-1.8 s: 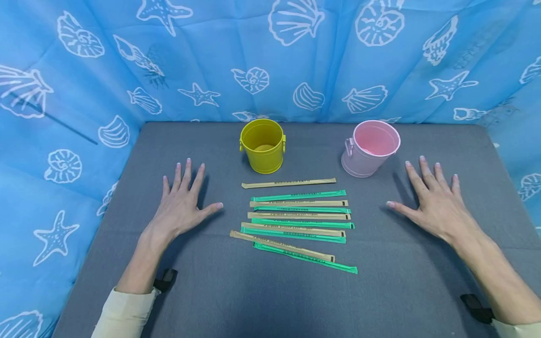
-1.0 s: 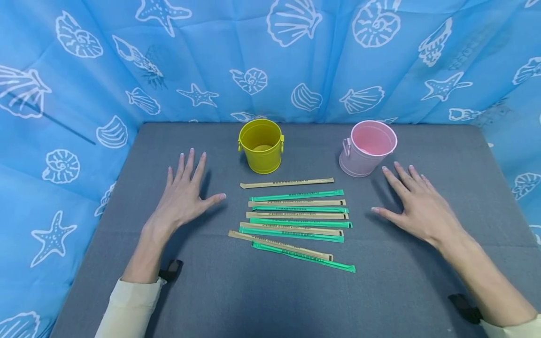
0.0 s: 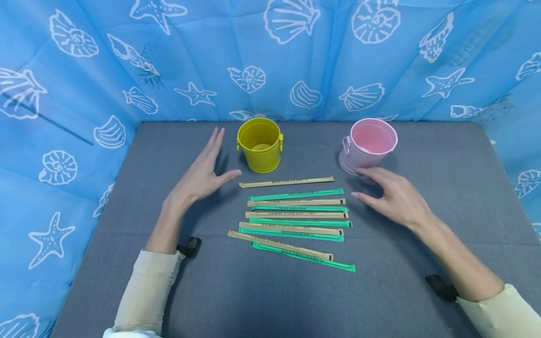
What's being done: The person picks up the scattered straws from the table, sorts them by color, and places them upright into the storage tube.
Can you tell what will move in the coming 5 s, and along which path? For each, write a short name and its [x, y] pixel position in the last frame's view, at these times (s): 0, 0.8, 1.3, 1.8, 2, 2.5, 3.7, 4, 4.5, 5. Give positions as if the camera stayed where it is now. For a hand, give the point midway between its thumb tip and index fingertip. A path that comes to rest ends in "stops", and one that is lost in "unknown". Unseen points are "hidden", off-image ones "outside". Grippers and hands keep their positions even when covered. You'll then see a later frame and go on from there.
straw in tan paper wrapper: [287, 182] [287, 182] [287, 182] [286, 183] [286, 183] [285, 183] [285, 183] [292, 174] [305, 169] [319, 150]
left hand: [237, 151] [249, 138] [254, 134] [258, 131] stops
right hand: [360, 185] [340, 177] [330, 175] [326, 177] [325, 178] [323, 180] [323, 180] [328, 173] [343, 166] [363, 141]

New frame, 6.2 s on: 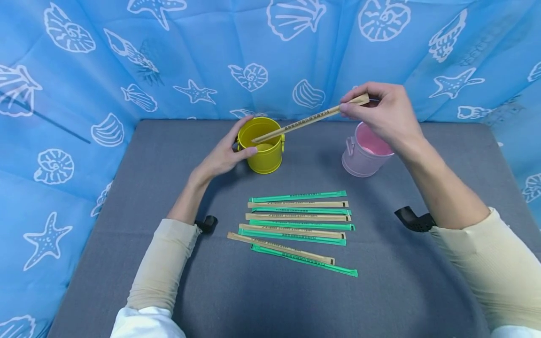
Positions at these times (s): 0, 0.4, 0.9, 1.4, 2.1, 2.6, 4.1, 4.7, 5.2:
straw in tan paper wrapper: [308, 120] [299, 124] [289, 127] [284, 130] stops
right hand: [347, 104] [334, 107] [321, 110] [306, 116] [307, 121] [321, 135] [347, 186] [347, 198] [344, 202]

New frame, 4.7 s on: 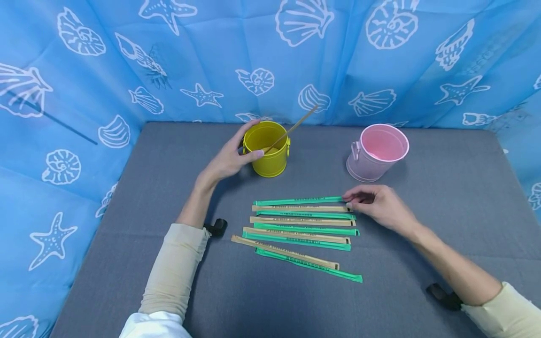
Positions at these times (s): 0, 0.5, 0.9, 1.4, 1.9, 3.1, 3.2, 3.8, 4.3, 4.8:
straw in tan paper wrapper: [303, 208] [303, 208] [303, 210] [303, 210] [305, 211] [318, 187] [323, 187] [335, 151] [331, 135] [322, 131]
right hand: [352, 203] [349, 207] [346, 210] [345, 212] [347, 211] [364, 184] [368, 179] [389, 145] [382, 123] [366, 114]

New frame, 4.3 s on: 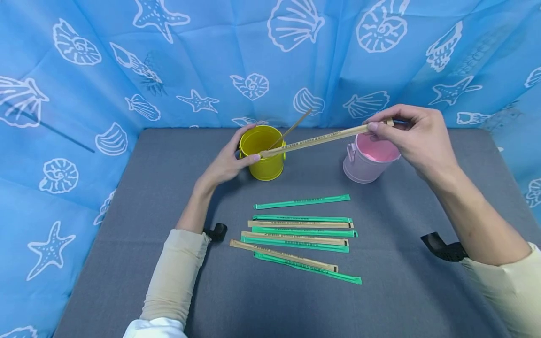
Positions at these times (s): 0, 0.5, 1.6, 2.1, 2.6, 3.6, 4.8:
straw in tan paper wrapper: [325, 138] [316, 134] [294, 136] [288, 138] stops
right hand: [375, 125] [358, 116] [324, 119] [313, 120] [309, 125] [333, 167] [349, 215]

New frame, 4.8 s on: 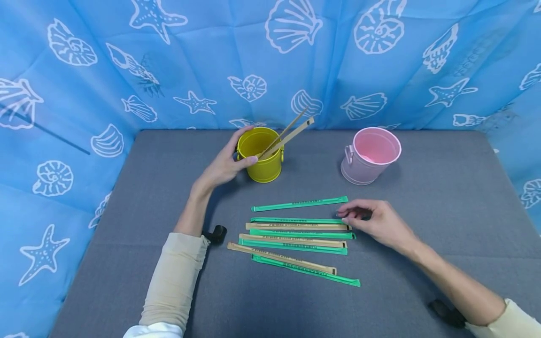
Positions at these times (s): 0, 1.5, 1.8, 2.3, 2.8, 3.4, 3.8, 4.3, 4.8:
straw in tan paper wrapper: [298, 226] [298, 226] [304, 223] [314, 206] [318, 187] [320, 161] [319, 140] [313, 138] [298, 130]
right hand: [347, 216] [341, 227] [347, 222] [357, 202] [366, 185] [370, 158] [366, 138] [350, 128] [335, 118]

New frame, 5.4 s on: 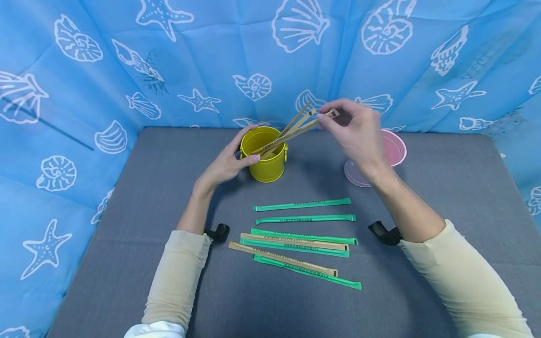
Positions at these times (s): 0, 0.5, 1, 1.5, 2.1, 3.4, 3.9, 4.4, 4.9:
right hand: [324, 113] [313, 111] [307, 117] [316, 132] [334, 173] [350, 229] [346, 243] [340, 247] [336, 251]

